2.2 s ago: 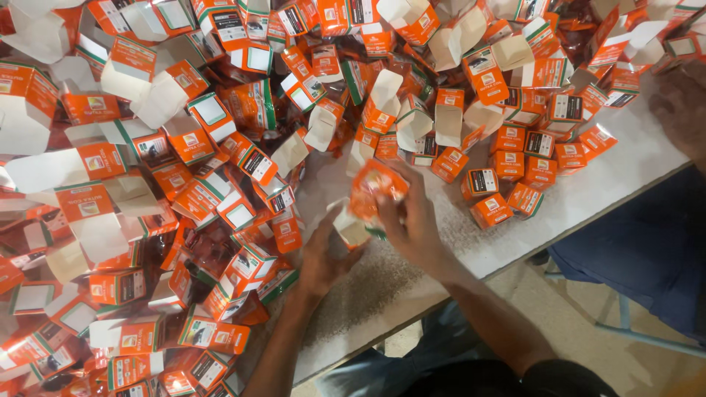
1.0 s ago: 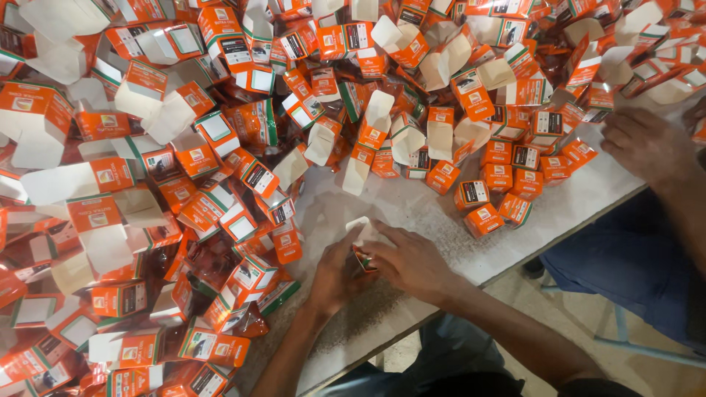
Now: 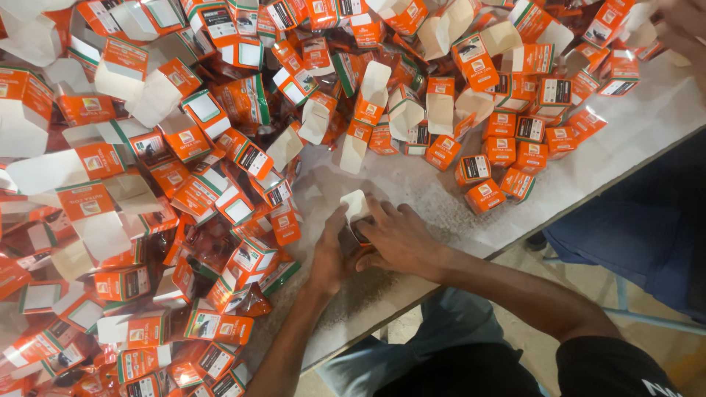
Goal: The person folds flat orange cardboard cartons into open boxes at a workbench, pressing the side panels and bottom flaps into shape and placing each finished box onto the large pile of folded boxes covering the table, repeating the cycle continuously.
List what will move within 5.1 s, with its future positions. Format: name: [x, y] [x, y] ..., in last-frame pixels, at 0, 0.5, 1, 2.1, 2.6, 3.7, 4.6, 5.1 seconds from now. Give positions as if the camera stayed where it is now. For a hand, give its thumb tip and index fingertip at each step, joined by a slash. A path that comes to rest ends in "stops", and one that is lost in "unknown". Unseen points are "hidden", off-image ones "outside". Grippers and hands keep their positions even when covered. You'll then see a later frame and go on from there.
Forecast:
small orange carton: [357, 223] [361, 219] [363, 218] [369, 219] [369, 226] [371, 229] [583, 118] [583, 118]
small orange carton: [440, 103] [440, 103] [440, 103] [440, 103] [440, 103] [440, 103] [440, 103] [428, 132]
left hand: [368, 250]/[340, 212] [365, 238]/[350, 207] [362, 242]/[360, 207] [371, 237]/[373, 225] [366, 246]/[368, 236] [368, 251]/[369, 229] [364, 248]/[367, 230] [377, 246]/[348, 204]
right hand: [364, 269]/[365, 229] [372, 243]/[364, 214] [371, 238]/[370, 208] [381, 236]/[377, 224] [379, 246]/[370, 227] [378, 246]/[367, 234] [502, 131]/[511, 114] [453, 123]/[446, 116]

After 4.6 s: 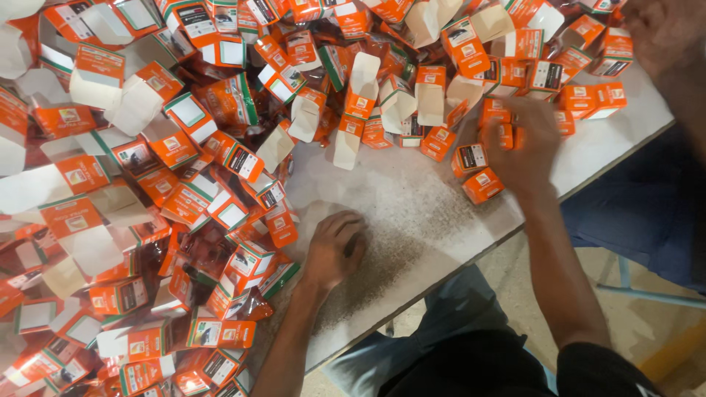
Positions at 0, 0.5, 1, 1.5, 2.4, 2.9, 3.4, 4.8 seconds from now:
small orange carton: [430, 92] [419, 122] [346, 219] [352, 219] [369, 245] [358, 227] [353, 221] [359, 226]
orange and clear plastic pouch with a part: hidden hidden hidden [346, 140] [375, 238] [360, 231] [355, 225] hidden
left hand: [361, 243]/[363, 225] [373, 241]/[342, 201] [361, 226]/[339, 206] [369, 236]/[347, 207] [380, 258]/[372, 222] [375, 249]/[359, 211] [369, 237]/[343, 197] [359, 242]/[349, 230]
right hand: [494, 117]/[503, 99] [444, 112]/[436, 105] [313, 153]/[323, 135] [354, 139]/[359, 127] [375, 265]/[373, 235] [366, 258]/[360, 222] [362, 256]/[356, 221] [376, 234]/[379, 230]

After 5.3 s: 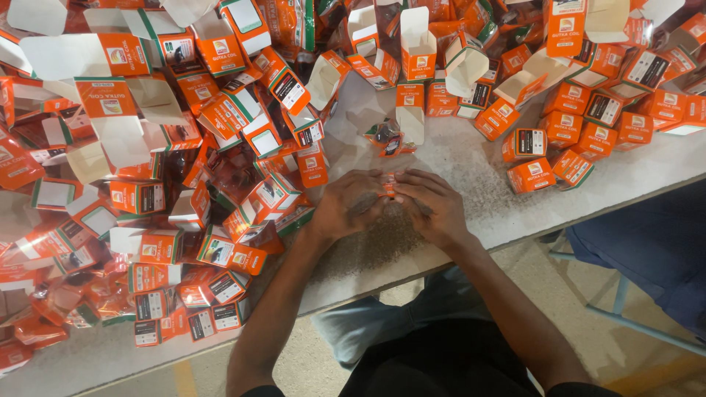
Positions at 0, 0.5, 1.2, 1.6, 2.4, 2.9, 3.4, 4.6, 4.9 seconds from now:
small orange carton: [387, 186] [394, 187] [500, 156] stops
small orange carton: [410, 105] [410, 105] [410, 105] [399, 109] [376, 165] [375, 188] [386, 209] [396, 195] [398, 194]
orange and clear plastic pouch with a part: [387, 137] [387, 137] [387, 137] [387, 137] [387, 137] [387, 137] [387, 137] [396, 203] [398, 197]
left hand: [384, 205]/[384, 188] [374, 216]/[388, 196] [353, 190]/[360, 163] [359, 187]/[363, 156] [376, 183]/[365, 146] [387, 205]/[375, 166] [386, 236]/[387, 182] [392, 222]/[390, 177] [395, 220]/[389, 174]
right hand: [397, 196]/[396, 183] [401, 210]/[398, 194] [385, 206]/[389, 189] [380, 140]/[415, 123] [415, 163]/[421, 127] [396, 206]/[385, 187] [399, 189]/[401, 188] [392, 230]/[404, 188] [397, 220]/[409, 195]

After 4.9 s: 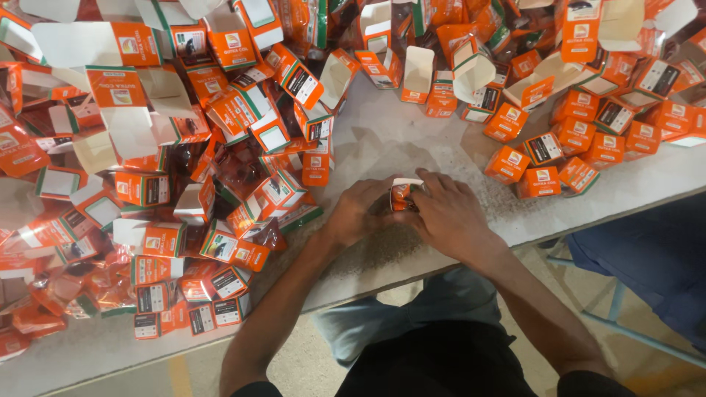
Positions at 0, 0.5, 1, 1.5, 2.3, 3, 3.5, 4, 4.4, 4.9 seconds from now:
small orange carton: [405, 195] [402, 191] [405, 189] [406, 186] [403, 200] [404, 197] [518, 116] stops
small orange carton: [316, 168] [316, 168] [316, 168] [316, 168] [316, 168] [316, 168] [348, 178] [382, 189] [392, 202] [384, 197]
orange and clear plastic pouch with a part: hidden hidden hidden hidden hidden hidden hidden hidden [418, 138] [410, 219]
left hand: [399, 221]/[395, 175] [401, 218]/[396, 176] [401, 215]/[391, 170] [394, 211]/[397, 179] [391, 221]/[400, 207] [400, 223]/[397, 211] [348, 174]/[335, 138] [362, 195]/[369, 185] [366, 207]/[375, 187] [379, 205]/[383, 170]
right hand: [401, 220]/[414, 196] [402, 193]/[408, 187] [395, 229]/[405, 189] [407, 217]/[421, 188] [413, 215]/[421, 209] [416, 215]/[411, 203] [438, 186]/[436, 168] [310, 116]/[317, 65] [406, 137]/[418, 107] [401, 224]/[400, 201]

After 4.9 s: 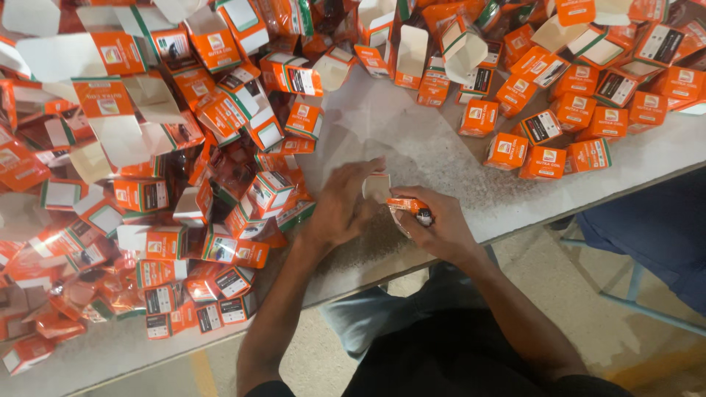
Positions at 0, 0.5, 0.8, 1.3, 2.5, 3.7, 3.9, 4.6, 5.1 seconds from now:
small orange carton: [377, 187] [388, 185] [389, 178] [391, 179] [388, 174] [396, 180] [394, 179] [395, 177] [587, 104]
orange and clear plastic pouch with a part: [410, 208] [408, 187] [402, 180] [398, 190] [389, 180] hidden hidden hidden hidden
left hand: [378, 196]/[378, 160] [391, 208]/[374, 147] [397, 206]/[379, 147] [395, 208]/[384, 149] [396, 203]/[368, 150] [386, 198]/[389, 187] [390, 202]/[390, 186] [385, 202]/[392, 187] [400, 206]/[406, 177]
right hand: [401, 213]/[400, 190] [406, 212]/[424, 164] [397, 193]/[410, 170] [407, 231]/[399, 169] [410, 208]/[395, 172] [408, 198]/[416, 174] [411, 197]/[404, 176] [408, 200]/[404, 188] [566, 129]/[590, 121]

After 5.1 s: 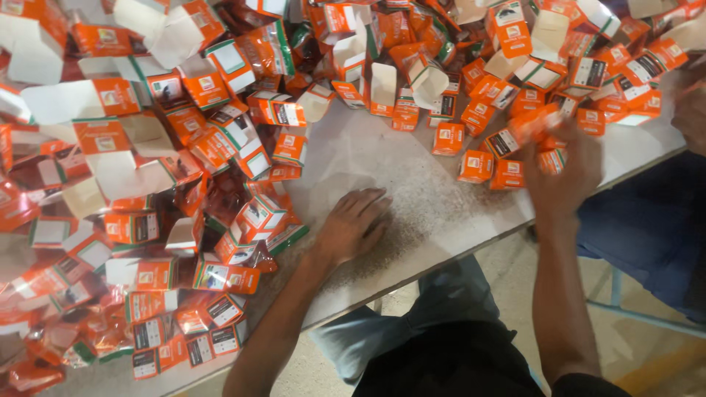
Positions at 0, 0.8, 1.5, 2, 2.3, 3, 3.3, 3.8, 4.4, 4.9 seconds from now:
small orange carton: [535, 124] [539, 100] stops
small orange carton: [512, 30] [372, 203] [369, 193] [377, 197] [380, 193] [383, 201] [381, 194] [371, 192] [364, 190] [367, 186]
orange and clear plastic pouch with a part: hidden hidden hidden [383, 205] [387, 202] [387, 206] [386, 195] [372, 196] [364, 195] [369, 191]
left hand: [383, 227]/[386, 199] [379, 221]/[365, 178] [381, 214]/[361, 176] [387, 226]/[378, 187] [385, 225]/[374, 183] [389, 227]/[380, 184] [388, 221]/[374, 179] [382, 214]/[373, 178] [374, 213]/[363, 178] [374, 209]/[351, 179]
right hand: [523, 147]/[541, 138] [395, 147]/[392, 124] unknown

